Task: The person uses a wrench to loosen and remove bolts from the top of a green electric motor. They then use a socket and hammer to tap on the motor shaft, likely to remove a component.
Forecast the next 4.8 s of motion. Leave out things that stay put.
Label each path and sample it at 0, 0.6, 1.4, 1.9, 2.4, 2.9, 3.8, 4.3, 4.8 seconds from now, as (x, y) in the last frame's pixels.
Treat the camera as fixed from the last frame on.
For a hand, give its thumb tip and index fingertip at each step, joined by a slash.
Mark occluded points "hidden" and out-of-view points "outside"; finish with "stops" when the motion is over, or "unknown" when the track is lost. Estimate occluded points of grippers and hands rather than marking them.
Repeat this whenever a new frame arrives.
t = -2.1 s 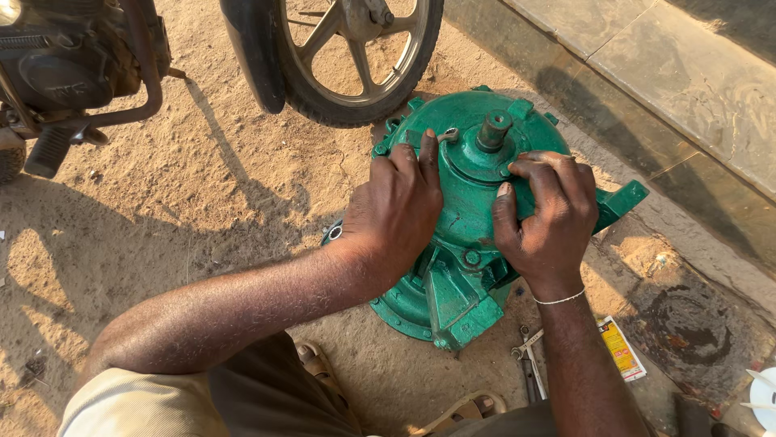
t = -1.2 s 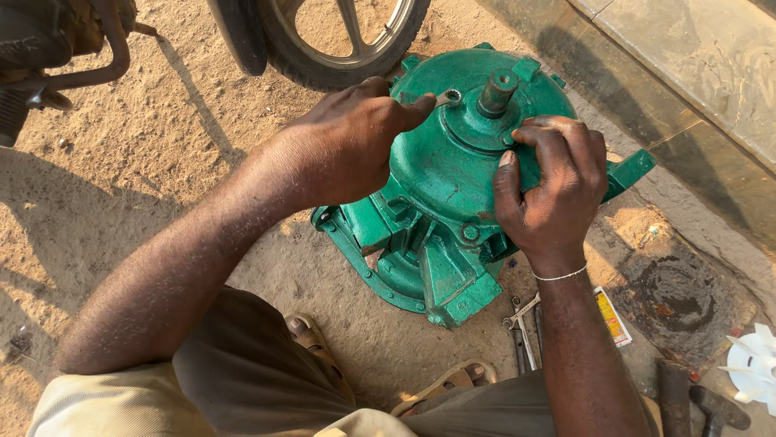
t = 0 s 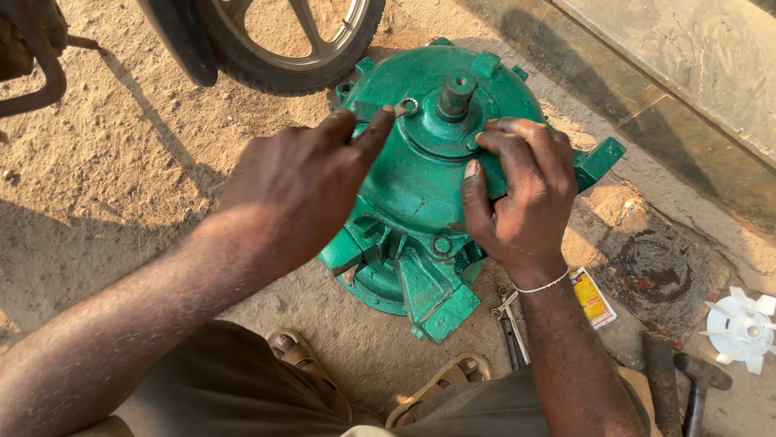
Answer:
silver double-ended ring wrench: (400, 109) (452, 94) (379, 104) (326, 112) (326, 144) (323, 147) (380, 61) (445, 56) (433, 67)
left hand: (330, 156)/(379, 111) (580, 69)/(601, 68) unknown
right hand: (474, 163)/(482, 140) (473, 163)/(484, 135) (484, 177)/(495, 155) (484, 185)/(493, 165) (482, 184)/(489, 160) stops

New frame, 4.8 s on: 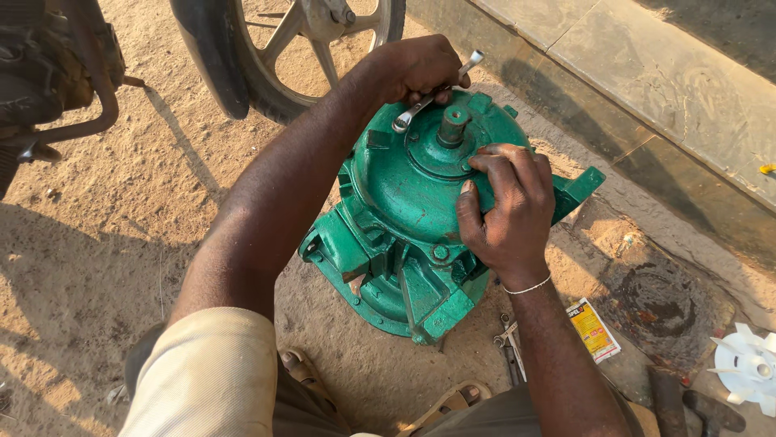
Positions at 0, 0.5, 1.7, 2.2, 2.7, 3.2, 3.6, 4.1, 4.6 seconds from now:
silver double-ended ring wrench: (434, 93) (327, 119) (418, 43) (320, 144) (332, 156) (332, 176) (401, 92) (356, 51) (309, 135)
left hand: (456, 74)/(461, 81) (314, 102)/(296, 98) (424, 9)/(426, 18) (301, 138)/(289, 137) (323, 154)/(305, 159) (323, 176)/(303, 181) (398, 51)/(403, 66) (353, 34)/(360, 36) (311, 119)/(285, 115)
right hand: (471, 188)/(475, 166) (473, 185)/(476, 163) (469, 192)/(469, 168) (471, 191)/(471, 167) (470, 191)/(470, 168) (465, 188)/(464, 163) (459, 185)/(460, 159) (465, 190)/(464, 165) (465, 197)/(463, 172)

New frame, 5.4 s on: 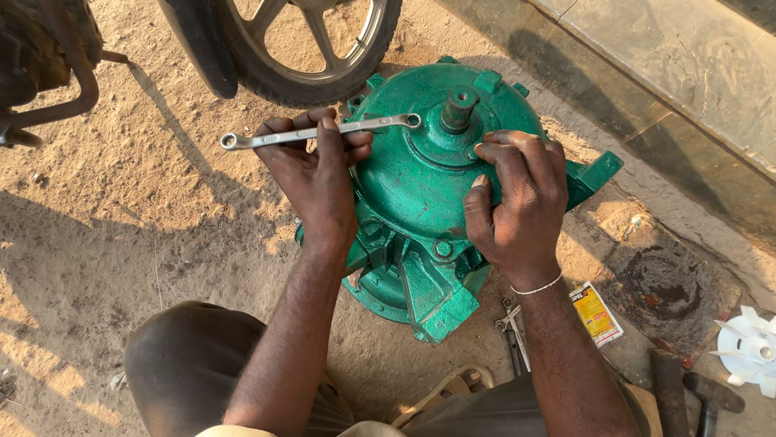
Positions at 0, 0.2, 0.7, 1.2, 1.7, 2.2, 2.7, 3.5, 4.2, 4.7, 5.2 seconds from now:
silver double-ended ring wrench: (320, 131) (324, 115) (321, 114) (318, 120) (348, 74) (429, 33) (318, 109) (418, 53) (322, 117) (314, 121) (314, 125)
left hand: (322, 124)/(292, 121) (325, 106)/(292, 98) (324, 106)/(288, 95) (325, 108)/(276, 100) (340, 54)/(331, 55) outside/(440, 5) (313, 97)/(301, 90) (422, 25)/(418, 48) (317, 102)/(301, 97) (323, 116)/(296, 111) (316, 111)/(292, 111)
right hand: (484, 180)/(482, 151) (483, 178)/(480, 149) (479, 178)/(476, 150) (476, 176)/(475, 153) (480, 172)/(476, 148) (480, 180)/(470, 146) (480, 182)/(469, 150) (477, 183)/(465, 149) (482, 182)/(469, 150) (499, 169)/(509, 141) (507, 175)/(525, 142)

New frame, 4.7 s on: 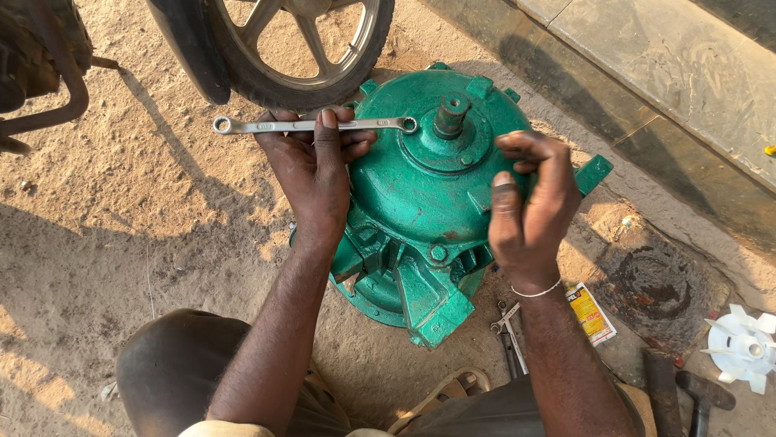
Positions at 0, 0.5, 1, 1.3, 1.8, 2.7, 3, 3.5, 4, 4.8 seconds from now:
silver double-ended ring wrench: (315, 125) (315, 129) (319, 130) (326, 153) (377, 65) (296, 119) (318, 126) (325, 151) (319, 143) (343, 51)
left hand: (323, 119)/(297, 114) (317, 115)/(292, 114) (331, 126)/(302, 120) (338, 145)/(310, 148) (375, 32)/(379, 47) (287, 104)/(275, 100) (315, 115)/(296, 108) (332, 144)/(303, 151) (318, 133)/(296, 135) (323, 19)/(329, 25)
right hand: (499, 172)/(508, 145) (506, 178)/(524, 146) (505, 188)/(514, 151) (502, 188)/(509, 150) (519, 177)/(544, 147) (515, 186)/(530, 149) (514, 189)/(525, 149) (511, 191)/(518, 150) (506, 192)/(514, 152) (504, 185)/(519, 144)

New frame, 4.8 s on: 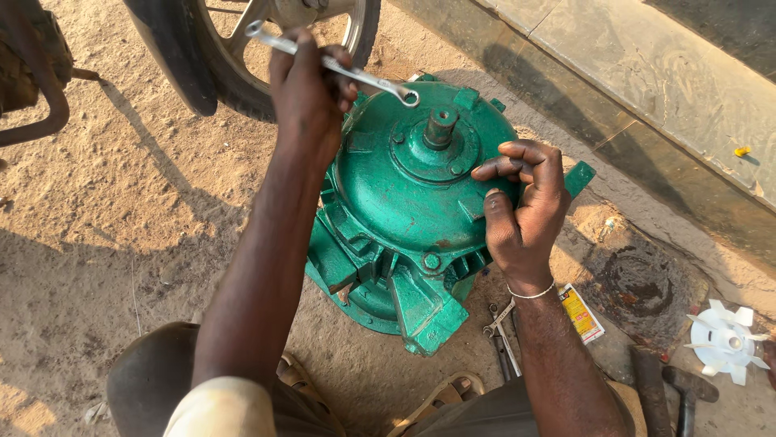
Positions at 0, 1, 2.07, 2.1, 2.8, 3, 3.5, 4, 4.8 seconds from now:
silver double-ended ring wrench: (332, 63) (312, 164) (367, 42) (353, 46) (550, 215) (603, 186) (674, 171) (670, 174) (655, 174)
left hand: (311, 33)/(318, 38) (311, 158)/(291, 161) outside/(359, 3) (340, 5)/(346, 10) (552, 239)/(587, 214) (517, 143)/(521, 115) (439, 119)/(423, 98) (444, 115)/(429, 76) (437, 107)/(417, 92)
right hand: (495, 190)/(509, 149) (498, 197)/(506, 159) (497, 195)/(505, 154) (496, 193)/(506, 153) (537, 187)/(520, 185) (578, 178)/(566, 172) (668, 159)/(647, 145) (658, 162)/(643, 147) (641, 160)/(624, 148)

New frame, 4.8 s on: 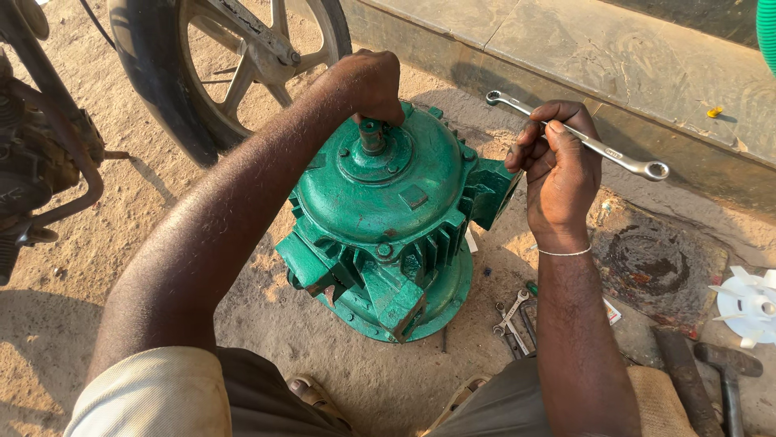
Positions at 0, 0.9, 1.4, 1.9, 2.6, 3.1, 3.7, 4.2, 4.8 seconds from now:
silver double-ended ring wrench: (572, 132) (563, 138) (635, 140) (638, 105) (461, 79) (457, 86) (419, 60) (289, 226) (323, 236)
left hand: (389, 118)/(369, 109) (368, 110)/(363, 99) (351, 111)/(350, 106) (351, 130)/(355, 128) (346, 131)/(351, 126) (347, 132)/(352, 127) (336, 128)/(340, 112) (264, 174)/(292, 176) (316, 189)/(336, 209)
right hand: (556, 123)/(540, 116) (566, 120)/(529, 115) (654, 149)/(612, 152) (639, 108)/(627, 106) (492, 78)/(476, 86) (478, 92)/(475, 103) (424, 87)/(427, 92) (414, 113)/(408, 102) (433, 98)/(436, 92)

